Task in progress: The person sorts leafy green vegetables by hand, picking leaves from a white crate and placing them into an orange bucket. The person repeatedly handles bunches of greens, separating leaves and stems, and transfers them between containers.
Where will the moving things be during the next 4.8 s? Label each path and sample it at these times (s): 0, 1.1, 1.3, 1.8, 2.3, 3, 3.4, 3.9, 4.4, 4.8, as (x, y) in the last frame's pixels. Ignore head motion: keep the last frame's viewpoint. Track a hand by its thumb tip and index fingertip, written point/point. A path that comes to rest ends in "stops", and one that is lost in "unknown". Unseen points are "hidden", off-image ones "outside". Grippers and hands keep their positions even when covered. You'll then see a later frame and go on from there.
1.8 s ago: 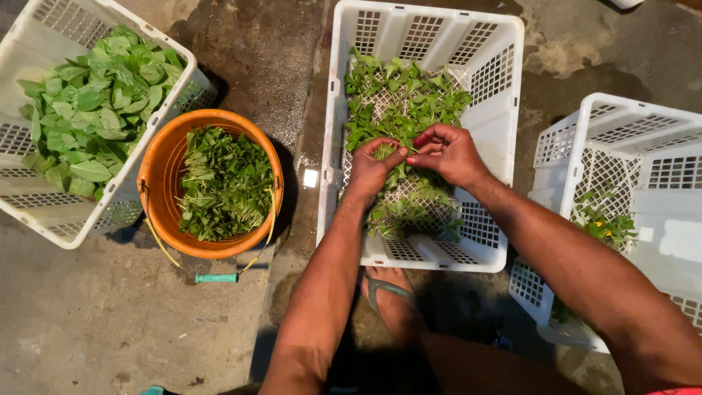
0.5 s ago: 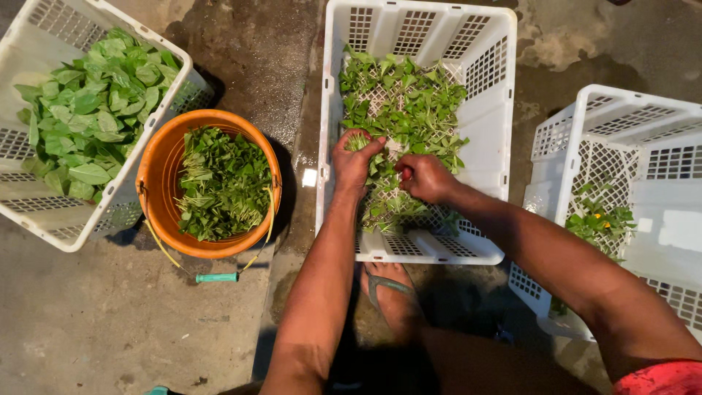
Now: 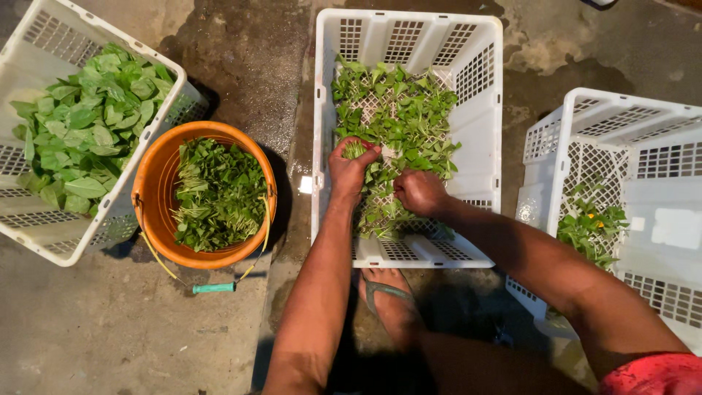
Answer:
bunch of green leafy sprigs: (359, 156) (363, 156) (361, 154) (373, 155) (356, 154) (373, 155) (369, 155) (356, 154) (368, 155) (364, 156)
left hand: (379, 149)/(369, 144) (381, 145)/(373, 144) (377, 144)/(372, 140) (386, 146)/(386, 144) (375, 143)/(366, 142) (391, 153)/(386, 137) (379, 139)/(380, 134) (376, 147)/(367, 138) (386, 150)/(379, 138) (382, 147)/(378, 144)
right hand: (397, 195)/(399, 193) (395, 187)/(396, 172) (410, 172)/(405, 167) (401, 154)/(398, 149) (408, 167)/(410, 163) (402, 151)/(403, 152) (398, 154)/(399, 156) (413, 162)/(399, 152) (407, 153)/(406, 151) (410, 150)/(412, 142)

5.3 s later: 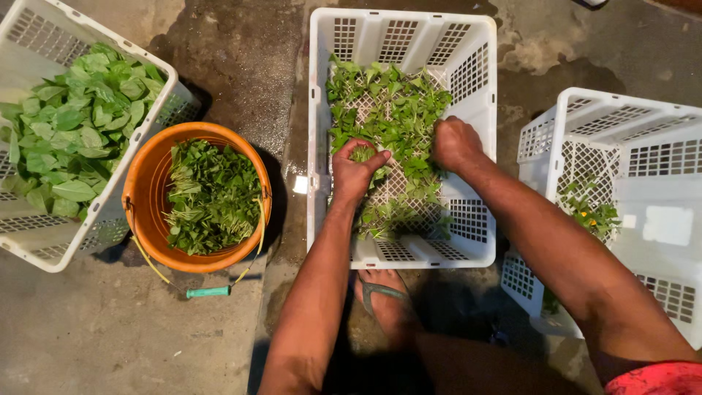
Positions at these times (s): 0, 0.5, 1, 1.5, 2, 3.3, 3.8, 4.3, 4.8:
bunch of green leafy sprigs: (364, 158) (366, 159) (372, 164) (386, 170) (379, 167) (393, 171) (388, 170) (371, 163) (359, 157)
left hand: (388, 154)/(376, 150) (384, 155)/(379, 144) (393, 161)/(391, 141) (408, 170)/(406, 157) (397, 163)/(394, 155) (404, 176)/(404, 152) (407, 179)/(398, 148) (392, 164)/(380, 148) (378, 154)/(367, 139)
right hand: (437, 156)/(441, 141) (436, 139)/(439, 135) (415, 142)/(412, 138) (407, 151)/(406, 155) (430, 153)/(429, 151) (414, 169)/(416, 164) (410, 167)/(408, 161) (418, 153)/(407, 127) (416, 141)/(414, 134)

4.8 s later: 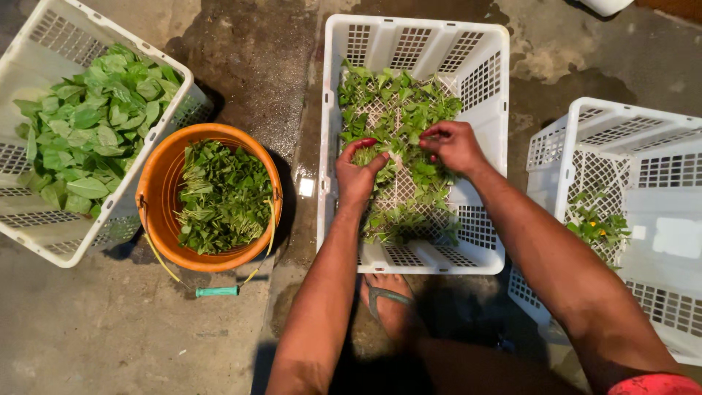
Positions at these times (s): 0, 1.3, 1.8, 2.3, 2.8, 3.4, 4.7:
bunch of green leafy sprigs: (367, 159) (385, 168) (374, 163) stops
left hand: (386, 156)/(375, 142) (409, 164)/(406, 152) (379, 145)/(380, 143) (393, 154)/(391, 151) (389, 152)/(389, 137) (375, 145)/(372, 148) (388, 162)/(382, 151)
right hand: (423, 144)/(422, 137) (434, 161)/(431, 151) (424, 165)/(414, 139) (403, 161)/(400, 142) (396, 156)/(399, 149) (402, 184)/(403, 175) (407, 184)/(406, 177)

